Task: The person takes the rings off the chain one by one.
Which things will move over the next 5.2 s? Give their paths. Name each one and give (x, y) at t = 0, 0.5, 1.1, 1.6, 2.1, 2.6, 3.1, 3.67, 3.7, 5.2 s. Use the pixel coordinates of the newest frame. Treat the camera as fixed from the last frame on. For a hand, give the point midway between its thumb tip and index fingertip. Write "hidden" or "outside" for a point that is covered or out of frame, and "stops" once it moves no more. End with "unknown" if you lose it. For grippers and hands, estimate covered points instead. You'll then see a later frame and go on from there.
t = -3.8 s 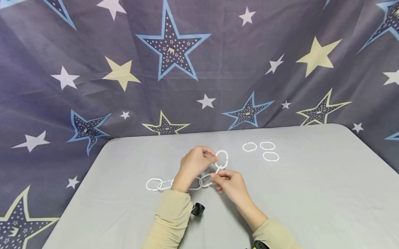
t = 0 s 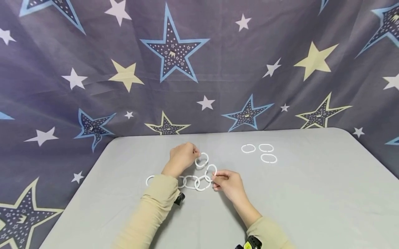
white plastic ring: (201, 159) (205, 147) (220, 149) (232, 146) stops
left hand: (196, 154) (200, 142) (216, 145) (226, 142) (227, 145) (220, 143) (210, 144) (201, 154) (201, 155) (199, 177)

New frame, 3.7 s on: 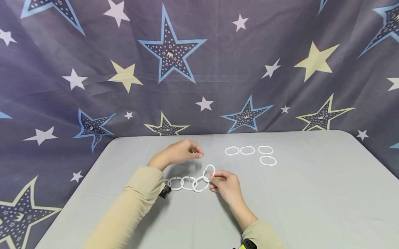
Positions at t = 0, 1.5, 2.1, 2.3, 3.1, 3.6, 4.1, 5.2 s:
white plastic ring: (200, 184) (200, 185) (200, 183) (199, 182) (199, 179) (198, 178) stops
left hand: (198, 156) (197, 178) (197, 178) (197, 176) (195, 173) (194, 172) stops

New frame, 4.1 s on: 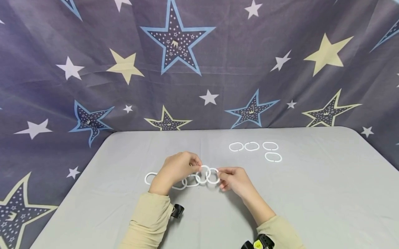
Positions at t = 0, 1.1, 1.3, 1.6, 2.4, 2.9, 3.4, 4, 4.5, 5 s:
white plastic ring: (213, 176) (217, 174) (219, 172) (222, 169) (239, 163) (246, 161) (246, 155) (249, 155) (254, 157) (254, 157)
right hand: (213, 173) (218, 172) (220, 170) (223, 166) (239, 157) (245, 155) (244, 149) (245, 149) stops

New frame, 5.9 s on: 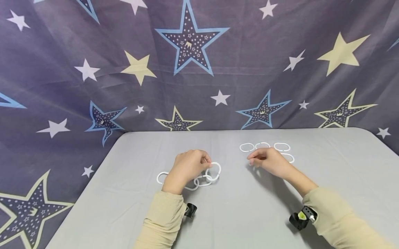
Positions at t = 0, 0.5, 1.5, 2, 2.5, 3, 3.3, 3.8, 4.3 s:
white plastic ring: (213, 171) (213, 171) (208, 167) (207, 166) (204, 166) (198, 165) (197, 167) (194, 168) (191, 167)
white plastic ring chain: (163, 178) (163, 178) (185, 184) (184, 183) (181, 182) stops
left hand: (208, 164) (208, 164) (202, 162) (200, 160) (196, 161) (189, 162) (188, 164) (186, 164) (184, 163)
right hand: (244, 160) (232, 169) (207, 176) (203, 177) (203, 175) stops

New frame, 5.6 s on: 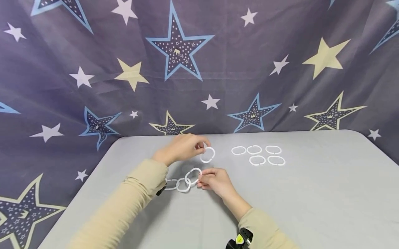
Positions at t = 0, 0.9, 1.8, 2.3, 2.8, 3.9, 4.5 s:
white plastic ring: (208, 154) (214, 154) stops
left hand: (204, 148) (214, 150) (216, 146) (212, 136) (188, 135) (177, 175) (176, 181)

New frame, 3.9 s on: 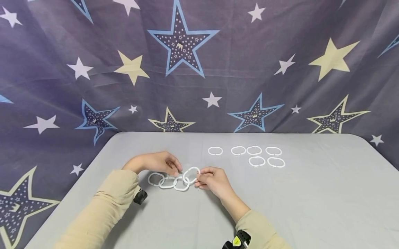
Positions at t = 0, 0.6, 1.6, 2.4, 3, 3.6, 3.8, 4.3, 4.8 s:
white plastic ring: (191, 175) (191, 176) (190, 176) (186, 175) (183, 175) (184, 174) (184, 174) (186, 171) (199, 162)
right hand: (193, 175) (193, 175) (191, 174) (186, 170) (181, 170) (181, 170) (181, 168) (184, 166) (196, 155)

